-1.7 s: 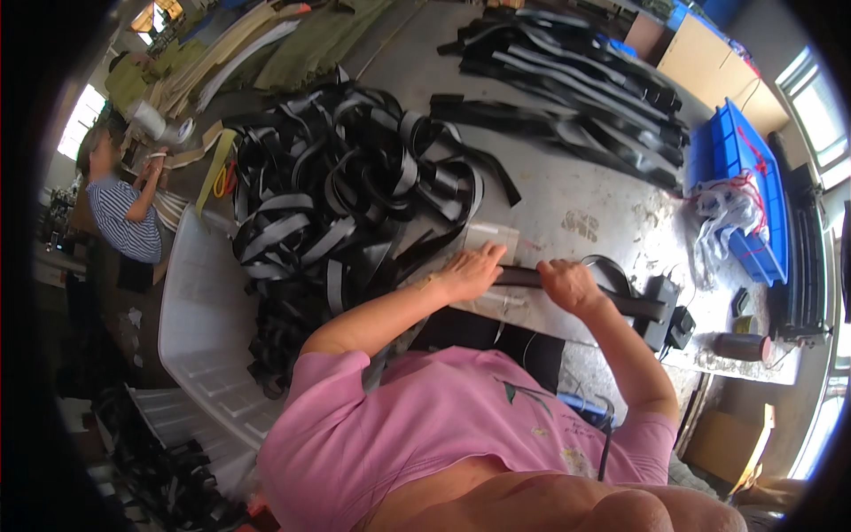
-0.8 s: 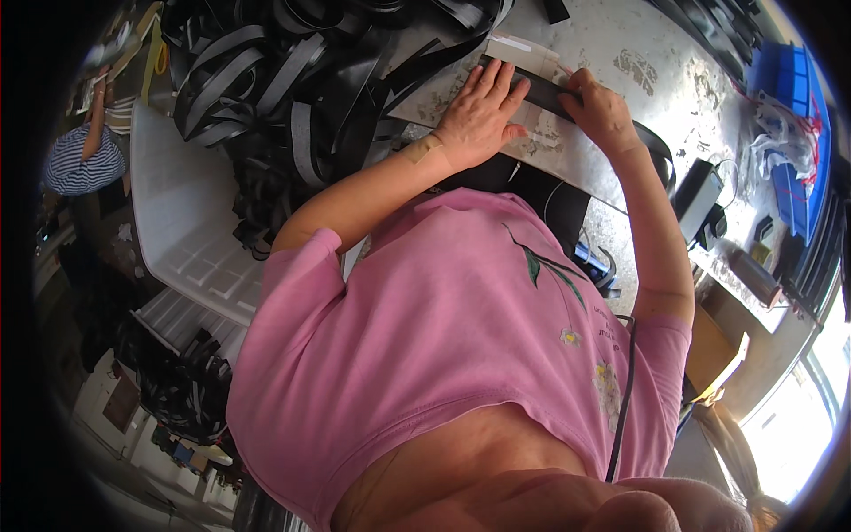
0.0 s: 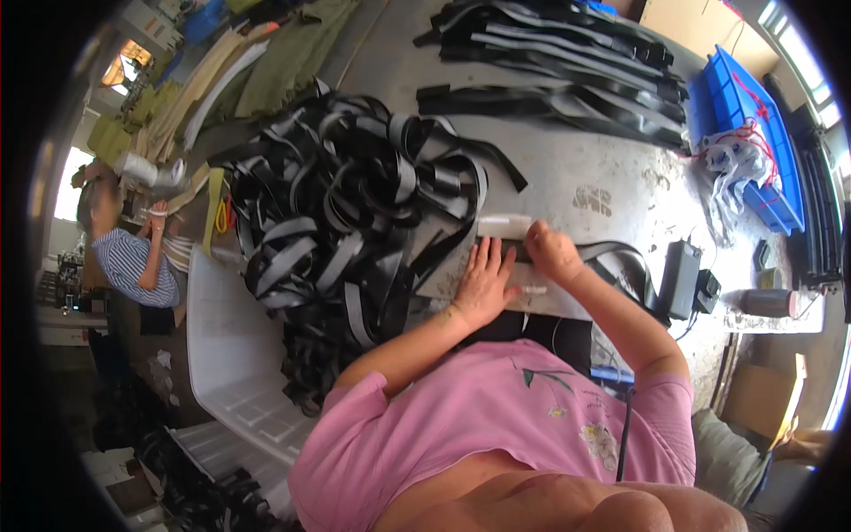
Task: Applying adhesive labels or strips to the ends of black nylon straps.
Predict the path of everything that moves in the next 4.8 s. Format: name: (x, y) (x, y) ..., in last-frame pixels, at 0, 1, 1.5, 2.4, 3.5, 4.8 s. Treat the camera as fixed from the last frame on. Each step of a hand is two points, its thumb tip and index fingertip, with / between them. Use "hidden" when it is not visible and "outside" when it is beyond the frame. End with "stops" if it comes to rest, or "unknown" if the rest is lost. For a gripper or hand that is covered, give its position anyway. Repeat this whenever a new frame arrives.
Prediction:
black nylon strap: (620, 249) (616, 249) (616, 248) (626, 250) (629, 252) (560, 128)
left hand: (520, 288)/(510, 249) (501, 257)/(493, 236) (522, 257)/(512, 246) (533, 275)/(522, 243) (532, 276)/(529, 242) (436, 73)/(436, 60)
right hand: (526, 243)/(532, 235) (528, 239)/(536, 240) (525, 238)/(533, 237) (555, 247)/(568, 221) (535, 286)/(546, 246) (677, 129)/(693, 127)

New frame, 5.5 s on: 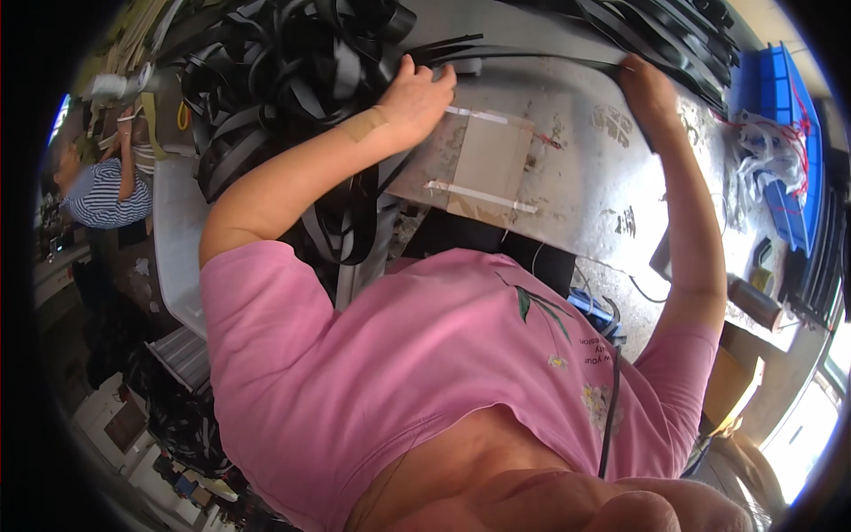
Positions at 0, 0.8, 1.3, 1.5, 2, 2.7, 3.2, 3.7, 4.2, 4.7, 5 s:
black nylon strap: (558, 57) (692, 154) (677, 193) (675, 200) (673, 206) (678, 206) (679, 210) (679, 208) (683, 205) (678, 199) (682, 198)
left hand: (431, 111)/(440, 91) (427, 130)/(430, 102) (504, 210)/(508, 171) (508, 209)/(506, 162) (512, 207)/(509, 158) (496, 167)/(493, 138) (520, 172)/(514, 161) (524, 188)/(519, 153) (523, 196)/(524, 157) (516, 177)/(523, 156) (566, 79)/(585, 66)
right hand: (623, 70)/(620, 65) (616, 215)/(616, 207) (527, 155)/(535, 152) (529, 155)/(538, 152) (523, 153)/(532, 141) (530, 145)/(536, 145) (528, 143)/(535, 143) (557, 148)/(562, 136) (555, 168)/(578, 144) (508, 197)/(529, 149) (497, 201)/(513, 153)

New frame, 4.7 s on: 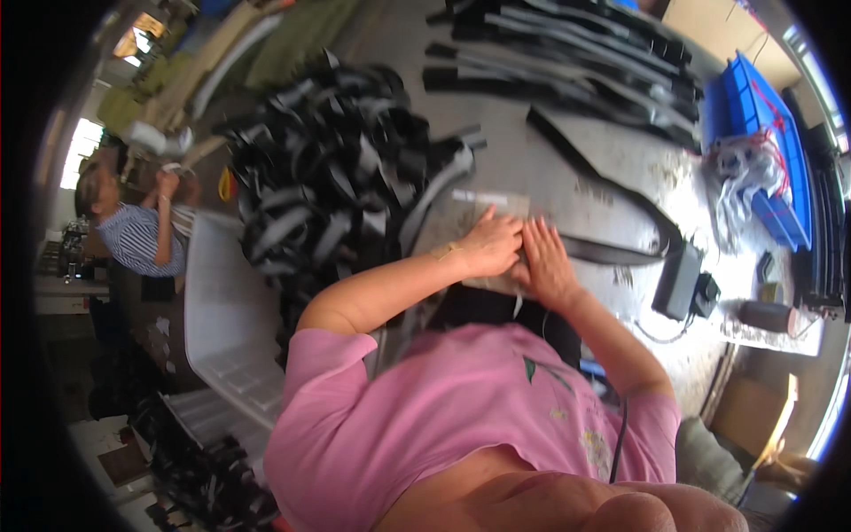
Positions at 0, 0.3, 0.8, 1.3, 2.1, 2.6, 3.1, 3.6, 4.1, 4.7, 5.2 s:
black nylon strap: (666, 239) (672, 239) (681, 234) (648, 250) (640, 258) (647, 258) (650, 258) (653, 254) (656, 255) (657, 254) (631, 251)
left hand: (518, 250)/(522, 232) (548, 157)/(561, 142) (541, 168)/(544, 167) (509, 268)/(512, 232) (515, 271)/(509, 231) (513, 266)/(507, 227) (515, 236)/(505, 225) (526, 255)/(518, 225) (527, 262)/(521, 230) (518, 265)/(523, 229) (536, 248)/(529, 233)
right hand: (513, 269)/(525, 224) (504, 275)/(513, 231) (602, 219)/(609, 196) (534, 273)/(539, 237) (530, 254)/(537, 232) (526, 219)/(535, 223) (525, 218)/(534, 219) (548, 209)/(544, 208) (552, 235)/(566, 212) (514, 263)/(524, 224) (638, 229)/(636, 206)

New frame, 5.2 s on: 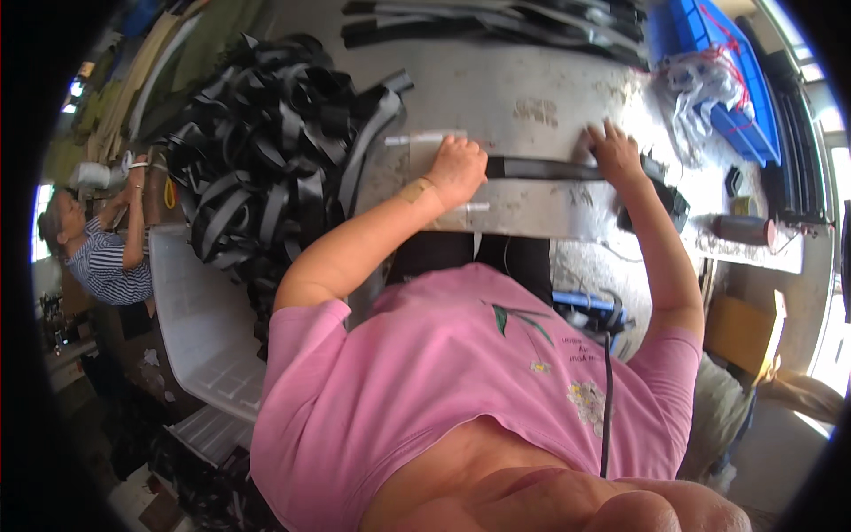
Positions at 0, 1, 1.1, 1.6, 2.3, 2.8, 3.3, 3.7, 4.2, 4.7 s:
black nylon strap: (585, 172) (506, 35) (511, 40) hidden hidden hidden hidden hidden hidden hidden
black nylon strap: hidden hidden hidden hidden (567, 145) (539, 173) (535, 174) (532, 172) (550, 173) (570, 175)
left hand: (483, 182)/(473, 167) (341, 10)/outside (354, 20)/outside (396, 124)/(391, 90) (379, 167)/(380, 136) (475, 207)/(469, 167) stops
right hand: (589, 150)/(584, 127) (644, 64)/(650, 62) (639, 60)/(647, 57) (398, 122)/(386, 117) (580, 146)/(572, 133) (543, 166)/(544, 160) (543, 165)/(546, 158) (540, 164)/(545, 157) (492, 153)/(495, 147) (468, 154)/(473, 152)

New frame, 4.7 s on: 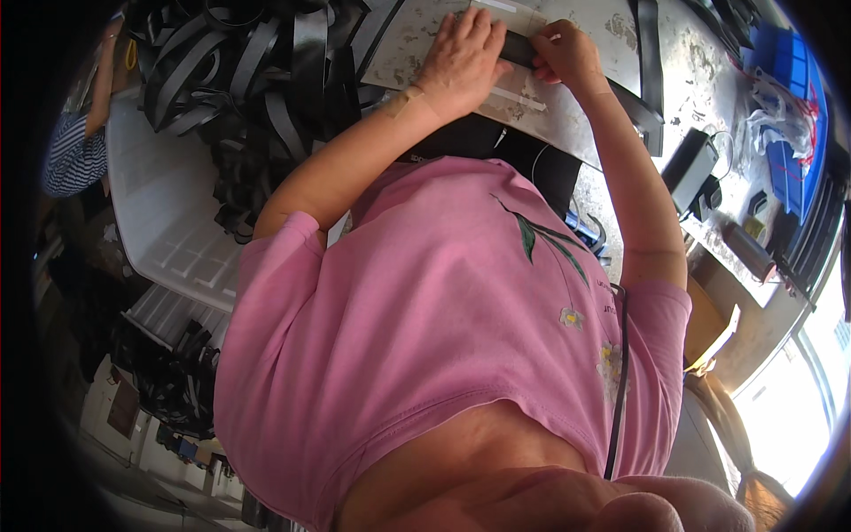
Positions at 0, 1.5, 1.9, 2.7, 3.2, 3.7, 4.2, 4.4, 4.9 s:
black nylon strap: (645, 120) (644, 123) (646, 124) (646, 121) (709, 100) (644, 104) (589, 122) (614, 146) (684, 118)
left hand: (508, 67)/(504, 25) (521, 90)/(527, 51) (529, 98)/(536, 49) (533, 72)/(528, 54) outside outside (495, 77)/(519, 50) (495, 84)/(517, 52) (506, 95)/(518, 54)
right hand: (536, 40)/(539, 40) (558, 68)/(592, 44) (555, 72)/(582, 46) (657, 118)/(663, 106) (721, 167)/(719, 157) (700, 178)/(689, 157) (516, 81)/(515, 50) (551, 82)/(555, 60) (597, 88)/(613, 60)

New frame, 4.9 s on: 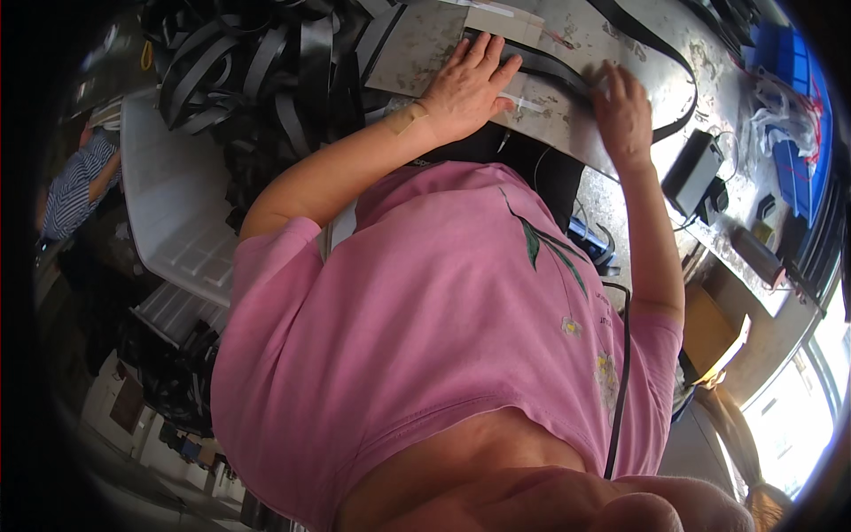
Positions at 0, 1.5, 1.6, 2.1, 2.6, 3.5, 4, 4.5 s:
black nylon strap: (685, 117) (693, 136) (693, 137) (694, 137) (694, 138) (696, 140) (698, 141) (703, 118)
right hand: (599, 91)/(613, 63) (533, 50)/(538, 51) (534, 50)/(538, 51) (532, 49)/(535, 51) (535, 50)/(537, 46) (559, 77)/(586, 53) (511, 101)/(530, 51) outside

